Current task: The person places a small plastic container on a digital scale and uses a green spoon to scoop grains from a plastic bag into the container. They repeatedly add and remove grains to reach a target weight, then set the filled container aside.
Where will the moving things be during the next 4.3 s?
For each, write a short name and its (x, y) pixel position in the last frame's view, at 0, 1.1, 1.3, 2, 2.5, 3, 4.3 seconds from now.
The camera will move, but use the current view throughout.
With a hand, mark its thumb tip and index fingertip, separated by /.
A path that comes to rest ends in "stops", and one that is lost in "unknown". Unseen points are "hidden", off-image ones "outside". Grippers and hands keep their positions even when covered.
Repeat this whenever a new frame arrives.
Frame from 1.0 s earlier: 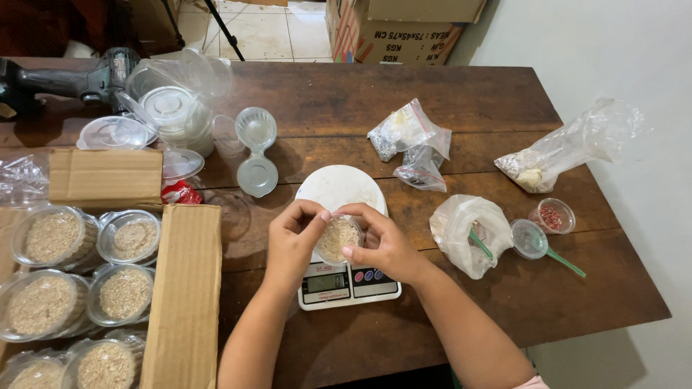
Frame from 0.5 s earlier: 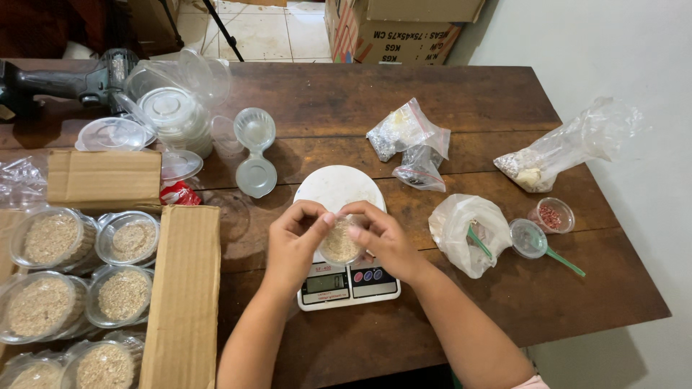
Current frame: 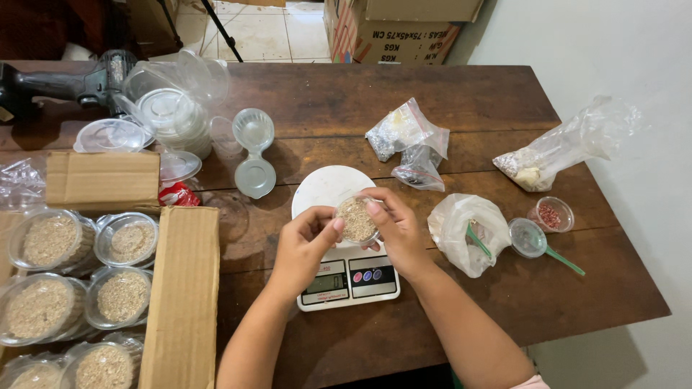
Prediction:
left hand: (343, 221)/(343, 215) (344, 224)/(339, 215) (345, 224)/(341, 216) (340, 223)/(340, 218) (330, 215)/(337, 214) (332, 215)/(338, 214) (316, 208)/(330, 210)
right hand: (371, 203)/(357, 193) (354, 214)/(347, 194) (356, 213)/(349, 194) (358, 211)/(348, 196) (370, 204)/(347, 193) (370, 204)/(346, 194) (336, 243)/(344, 197)

